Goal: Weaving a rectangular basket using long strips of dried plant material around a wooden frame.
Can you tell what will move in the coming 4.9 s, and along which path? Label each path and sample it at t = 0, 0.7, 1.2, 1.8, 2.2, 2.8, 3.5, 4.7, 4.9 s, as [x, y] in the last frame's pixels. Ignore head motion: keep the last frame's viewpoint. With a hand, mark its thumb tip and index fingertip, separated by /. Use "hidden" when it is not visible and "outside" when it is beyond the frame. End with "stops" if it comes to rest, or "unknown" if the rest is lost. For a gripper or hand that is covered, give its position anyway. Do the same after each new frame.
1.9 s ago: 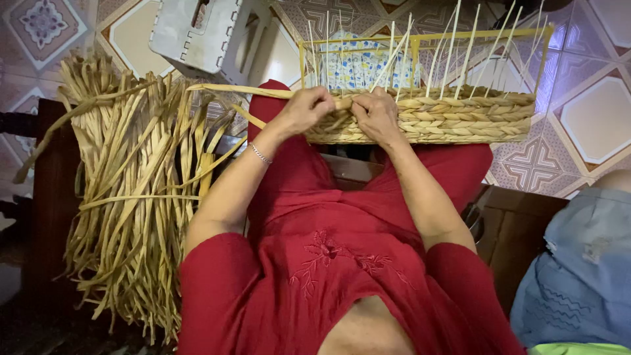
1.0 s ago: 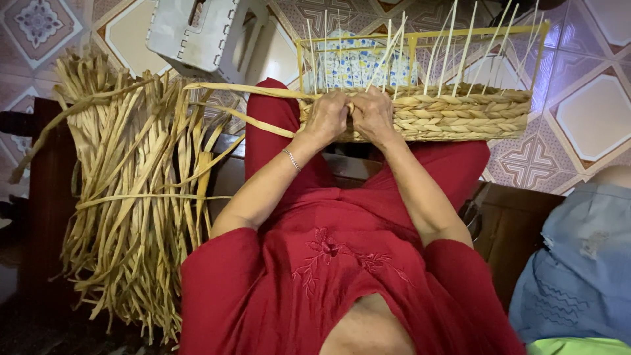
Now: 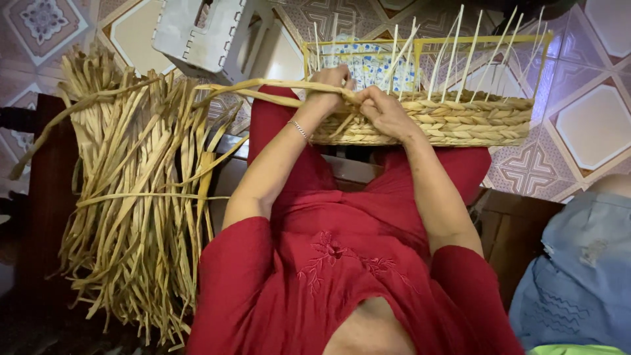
long dried plant strip: [271, 98] [268, 100] [248, 106] [269, 113] [278, 114] [272, 107] [257, 114] [265, 143] [263, 144]
long dried plant strip: [261, 82] [264, 117] [310, 133] [305, 132] [291, 130] [273, 117] [254, 106] [311, 56] [305, 73]
left hand: [355, 88]/[342, 87] [340, 110]/[323, 62] [298, 119]/[295, 122] [308, 138]/[306, 120] [283, 141]/[278, 131] [242, 120]/[237, 122] [202, 101]/[198, 101] [321, 77]/[328, 76] [317, 89]/[322, 93]
right hand: [363, 107]/[361, 101] [355, 101]/[351, 99] [352, 93]/[358, 99] [355, 95]/[346, 90] [373, 80]/[373, 58] [364, 127]/[348, 99] [347, 115]/[349, 109] [350, 92]/[348, 88] [353, 90]/[350, 85]

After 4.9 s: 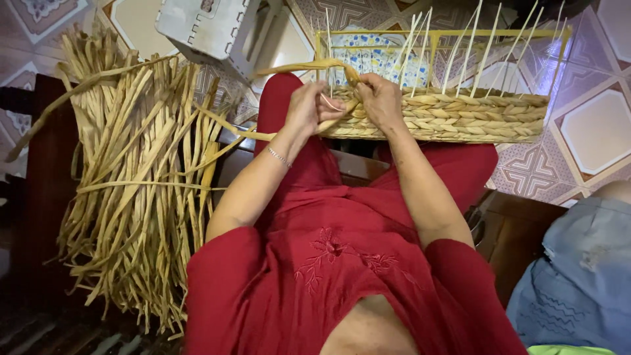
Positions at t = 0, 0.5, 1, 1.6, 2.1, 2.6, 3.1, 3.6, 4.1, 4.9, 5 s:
long dried plant strip: [264, 136] [291, 131] [308, 131] [235, 92] [274, 77] [253, 107] [244, 122] [220, 103] [215, 103] [256, 91] [255, 88]
long dried plant strip: [311, 65] [320, 90] [315, 105] [311, 91] [260, 91] [252, 99] [319, 103] [298, 100] [289, 102] [286, 16] [289, 12]
left hand: [322, 82]/[327, 87] [317, 98]/[321, 73] [306, 112]/[298, 109] [294, 91]/[296, 87] [342, 74]/[334, 67] [324, 88]/[328, 85] [310, 102]/[301, 98] [287, 105]/[276, 87] [276, 111]/[261, 113] [324, 87]/[319, 79] [328, 85]/[323, 77]
right hand: [359, 85]/[356, 79] [348, 99]/[344, 94] [348, 83]/[355, 89] [345, 94]/[338, 82] [350, 93]/[345, 90] [341, 94]/[337, 89] [339, 85]/[343, 87] [324, 101]/[320, 89] [332, 90]/[335, 89] [341, 77]/[337, 64] [337, 76]/[334, 62]

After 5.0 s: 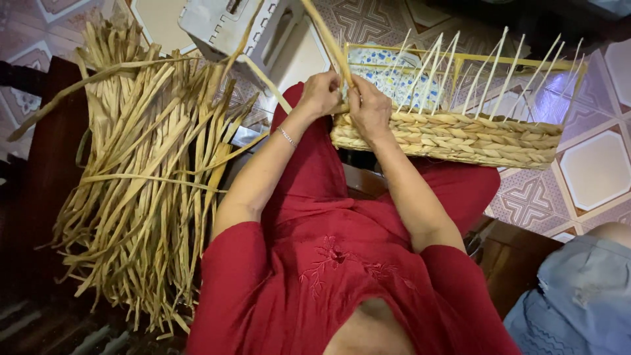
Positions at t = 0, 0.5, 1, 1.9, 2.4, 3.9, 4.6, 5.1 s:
long dried plant strip: [271, 89] [276, 91] [274, 89] [252, 116] [293, 107] [283, 109] [280, 111] [271, 93]
long dried plant strip: [315, 20] [367, 16] [372, 15] [369, 31] [347, 41] [291, 60] [375, 66] [400, 50]
left hand: [342, 94]/[338, 86] [339, 71]/[336, 58] [342, 72]/[344, 78] [333, 67]/[327, 61] [304, 75]/[304, 76] [250, 67]/[258, 77] [353, 88]/[342, 62] [330, 86]/[324, 80]
right hand: [355, 86]/[353, 73] [338, 89]/[343, 87] [341, 87]/[340, 89] [334, 81]/[341, 82] [334, 78]/[340, 81] [334, 99]/[338, 93] [340, 92]/[341, 87] [349, 71]/[350, 80]

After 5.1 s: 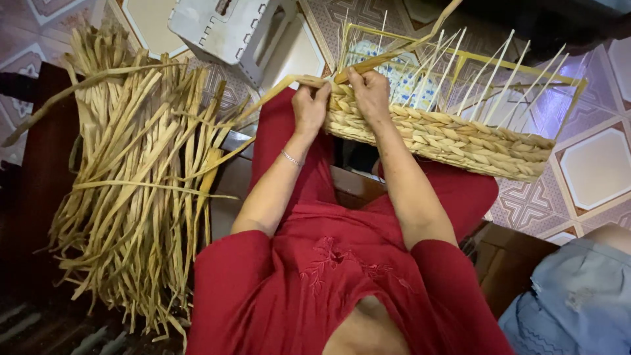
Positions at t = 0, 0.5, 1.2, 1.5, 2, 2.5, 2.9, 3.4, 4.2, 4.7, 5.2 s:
rectangular woven basket with yellow frame: [447, 110] [445, 113] [449, 114] [448, 113] [448, 112] [430, 118] [427, 120] [429, 116] stops
long dried plant strip: [271, 95] [238, 73] [311, 15] [329, 16] [341, 13] [338, 61] [345, 95] [358, 179] [347, 173] stops
long dried plant strip: [399, 51] [411, 58] [407, 43] [411, 51] [380, 17] [341, 38] [343, 53] [357, 59] [385, 25] [433, 97] [353, 101]
left hand: [330, 87]/[324, 81] [329, 80]/[324, 78] [341, 86]/[335, 72] [338, 83]/[343, 75] [340, 79]/[338, 87] [322, 81]/[317, 87] [323, 81]/[320, 83] [329, 83]/[328, 75] [338, 88]/[336, 83] [332, 93]/[333, 79] [336, 76]/[334, 70]
right hand: [349, 72]/[350, 81] [350, 92]/[341, 83] [350, 84]/[348, 61] [348, 69]/[350, 59] [349, 68]/[350, 70] [339, 75]/[336, 80] [352, 124]/[340, 119] [362, 190]/[357, 185] [349, 59]/[353, 59] [367, 91]/[375, 89] [358, 99]/[367, 99]

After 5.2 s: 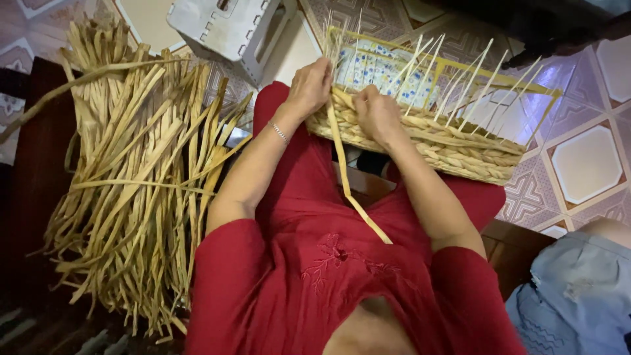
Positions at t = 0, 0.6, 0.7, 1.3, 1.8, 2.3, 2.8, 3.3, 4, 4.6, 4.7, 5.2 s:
long dried plant strip: [343, 176] [386, 101] [354, 82] [404, 152] [413, 183] [420, 207] [422, 210] [447, 101] [392, 126] [458, 169] [468, 168] [410, 154]
long dried plant strip: [347, 101] [423, 198] [357, 114] [357, 122] [361, 124] [360, 123] [374, 132] [461, 90] [459, 170] [449, 161] [450, 158] [472, 98]
left hand: [329, 75]/[327, 70] [334, 88]/[344, 85] [338, 91]/[347, 83] [345, 93]/[348, 85] [342, 95]/[339, 91] [340, 83]/[356, 56] [355, 94]/[354, 95] [348, 112]/[362, 104] [350, 100]/[350, 96] [356, 92]/[372, 75] [358, 99]/[369, 93] [376, 124]/[369, 114]
right hand: [353, 99]/[361, 98] [382, 93]/[381, 102] [370, 69]/[376, 78] [370, 85]/[383, 90] [367, 99]/[387, 98] [373, 122]/[378, 119] [372, 130]/[378, 127] [375, 77]/[381, 77] [368, 99]/[387, 94] [380, 125]/[384, 115] [380, 127]/[381, 118] [389, 99]/[397, 102]

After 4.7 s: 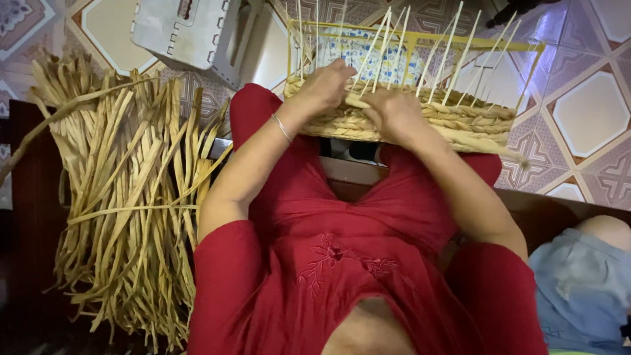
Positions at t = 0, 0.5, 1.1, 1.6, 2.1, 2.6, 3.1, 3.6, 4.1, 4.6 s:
long dried plant strip: [458, 144] [397, 137] [385, 127] [410, 167] [469, 65] [466, 112] [376, 117] [468, 150] [412, 152] [379, 119]
long dried plant strip: [439, 136] [453, 70] [454, 105] [455, 114] [461, 125] [463, 147] [448, 170] [384, 114] [475, 104] [456, 116]
left hand: [339, 87]/[348, 80] [358, 111]/[350, 102] [347, 95]/[339, 93] [339, 78]/[359, 48] [351, 112]/[368, 97] [363, 99]/[359, 90] [359, 86]/[358, 80] [363, 88]/[365, 90] [372, 95]/[372, 100] [365, 98]/[360, 93]
right hand: [363, 113]/[363, 104] [368, 83]/[377, 85] [364, 92]/[385, 93] [377, 112]/[390, 115] [380, 81]/[385, 84] [379, 93]/[393, 96] [385, 110]/[394, 117] [393, 121]/[400, 118] [405, 100]/[410, 104] [381, 102]/[400, 102]

